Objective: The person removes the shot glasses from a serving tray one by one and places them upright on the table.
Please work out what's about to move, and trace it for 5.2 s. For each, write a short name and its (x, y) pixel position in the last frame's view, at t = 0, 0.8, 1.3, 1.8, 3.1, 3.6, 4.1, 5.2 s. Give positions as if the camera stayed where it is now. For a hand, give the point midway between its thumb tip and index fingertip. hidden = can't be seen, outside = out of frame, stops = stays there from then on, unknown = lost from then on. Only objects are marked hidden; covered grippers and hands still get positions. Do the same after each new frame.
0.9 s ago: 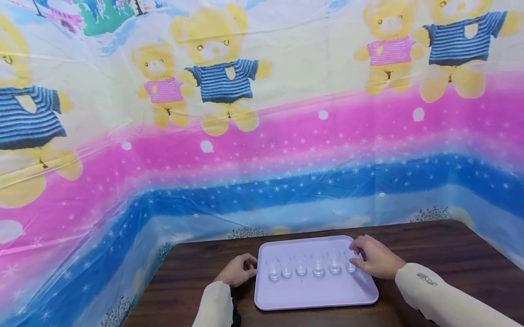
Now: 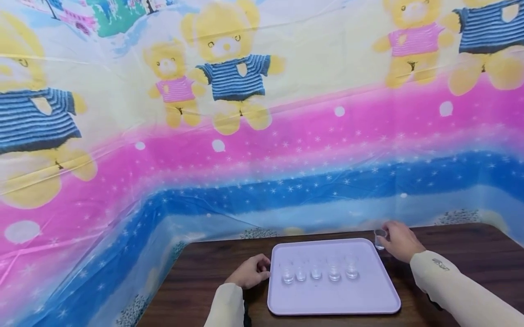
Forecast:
clear shot glass: (352, 269) (352, 269) (352, 269) (352, 267) (387, 249) (386, 249) hidden (387, 247)
right hand: (369, 231) (365, 227) (355, 238) (343, 257) (376, 239) (375, 239) (352, 239) (324, 257)

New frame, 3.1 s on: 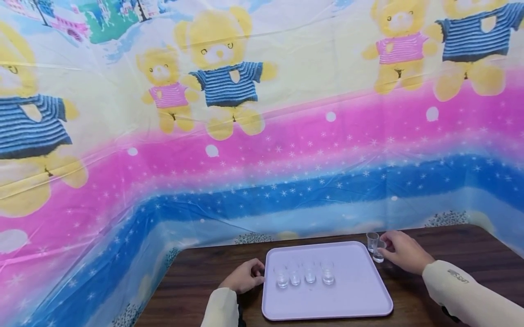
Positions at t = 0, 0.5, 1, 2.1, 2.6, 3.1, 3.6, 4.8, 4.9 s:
clear shot glass: (328, 273) (328, 273) (328, 273) (328, 273) (332, 269) (360, 259) (382, 258) hidden hidden
right hand: (368, 242) (368, 242) (345, 243) (317, 261) (321, 257) (346, 248) (369, 247) (334, 246) (328, 248)

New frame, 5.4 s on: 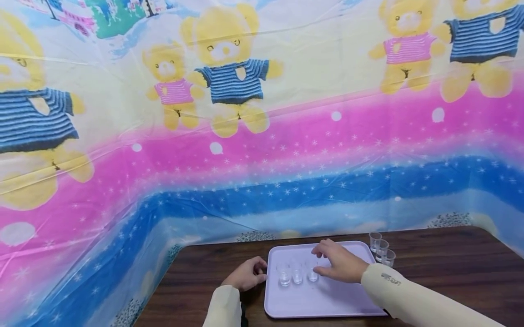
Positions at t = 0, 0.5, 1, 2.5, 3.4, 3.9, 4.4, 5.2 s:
clear shot glass: (313, 272) (312, 270) (328, 257) (395, 272) stops
right hand: (306, 257) (304, 259) (318, 249) (382, 262) (355, 248) (328, 248) (303, 252) (290, 261)

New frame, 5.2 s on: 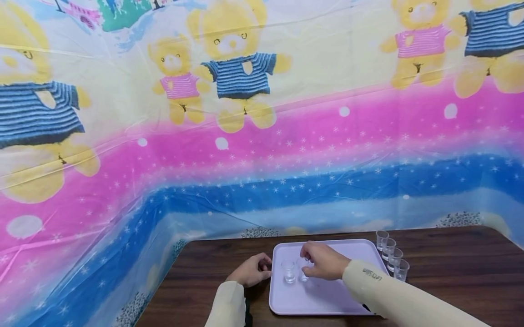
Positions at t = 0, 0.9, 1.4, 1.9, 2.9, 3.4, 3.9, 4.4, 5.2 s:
clear shot glass: (304, 270) (361, 269) (387, 268) (405, 280) (411, 282) stops
right hand: (295, 259) (350, 256) (376, 256) (392, 267) (393, 265) (369, 251) (339, 249) (311, 251) (280, 261)

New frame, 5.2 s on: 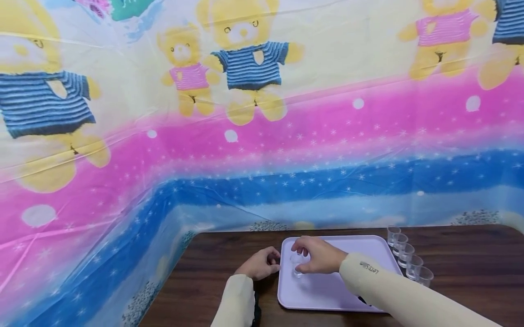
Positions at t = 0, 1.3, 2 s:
clear shot glass: (297, 265) (354, 260) (404, 275)
right hand: (289, 255) (344, 250) (388, 264)

